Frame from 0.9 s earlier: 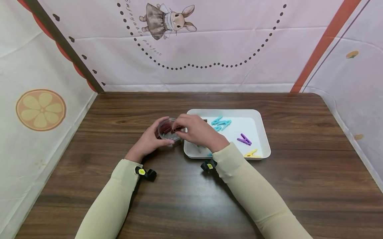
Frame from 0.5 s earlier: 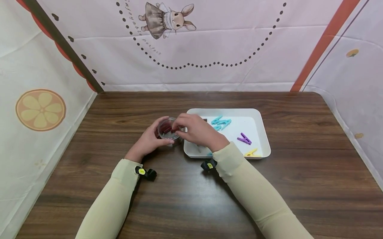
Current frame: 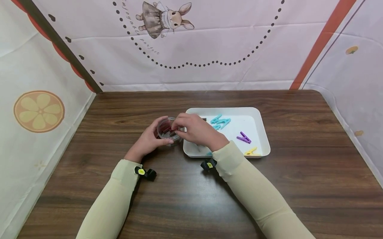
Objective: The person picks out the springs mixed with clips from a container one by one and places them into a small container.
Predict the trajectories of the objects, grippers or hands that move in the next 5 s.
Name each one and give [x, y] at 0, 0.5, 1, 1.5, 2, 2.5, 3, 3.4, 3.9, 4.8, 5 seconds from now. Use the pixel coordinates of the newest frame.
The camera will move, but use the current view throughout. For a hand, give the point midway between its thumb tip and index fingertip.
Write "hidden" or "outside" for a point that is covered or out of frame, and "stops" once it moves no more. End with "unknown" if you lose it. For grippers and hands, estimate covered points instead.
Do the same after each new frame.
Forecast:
right hand: [171, 131] [174, 127] [179, 120] [183, 115] [189, 111] [192, 111] [194, 112] [194, 113] [194, 114] [195, 120] [194, 121]

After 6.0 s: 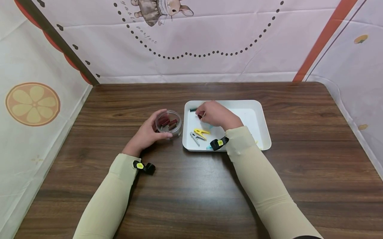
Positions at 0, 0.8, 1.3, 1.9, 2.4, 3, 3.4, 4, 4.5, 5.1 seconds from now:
red coil spring: [200, 116] [202, 119] [200, 117] [200, 114] [201, 112] [201, 112] [199, 112] [197, 111] [193, 110] [188, 112]
right hand: [199, 118] [201, 122] [197, 120] [196, 117] [196, 116] [195, 115] [193, 115] [190, 115] [187, 114] [181, 115]

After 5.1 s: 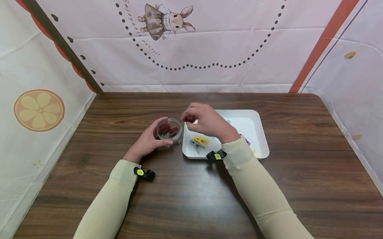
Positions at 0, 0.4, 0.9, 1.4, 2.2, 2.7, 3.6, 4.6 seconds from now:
red coil spring: [189, 119] [186, 119] [183, 120] [181, 121] [177, 124] [175, 127] stops
right hand: [182, 122] [179, 122] [176, 123] [174, 123] [172, 127] [170, 129] stops

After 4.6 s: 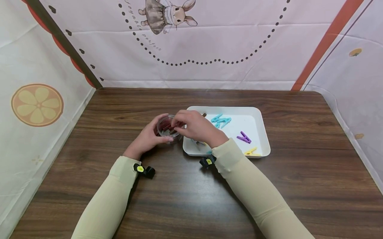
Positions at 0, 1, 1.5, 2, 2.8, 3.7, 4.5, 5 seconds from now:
right hand: [171, 128] [173, 123] [176, 119] [179, 116] [182, 113] [188, 109] [194, 109] [195, 110]

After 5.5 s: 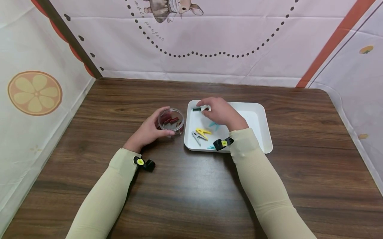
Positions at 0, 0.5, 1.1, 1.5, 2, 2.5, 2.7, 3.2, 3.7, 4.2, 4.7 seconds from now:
right hand: [198, 109] [199, 113] [201, 115] [205, 115] [202, 118] [204, 119] [205, 120] [203, 117] [201, 115] [201, 114] [200, 112]

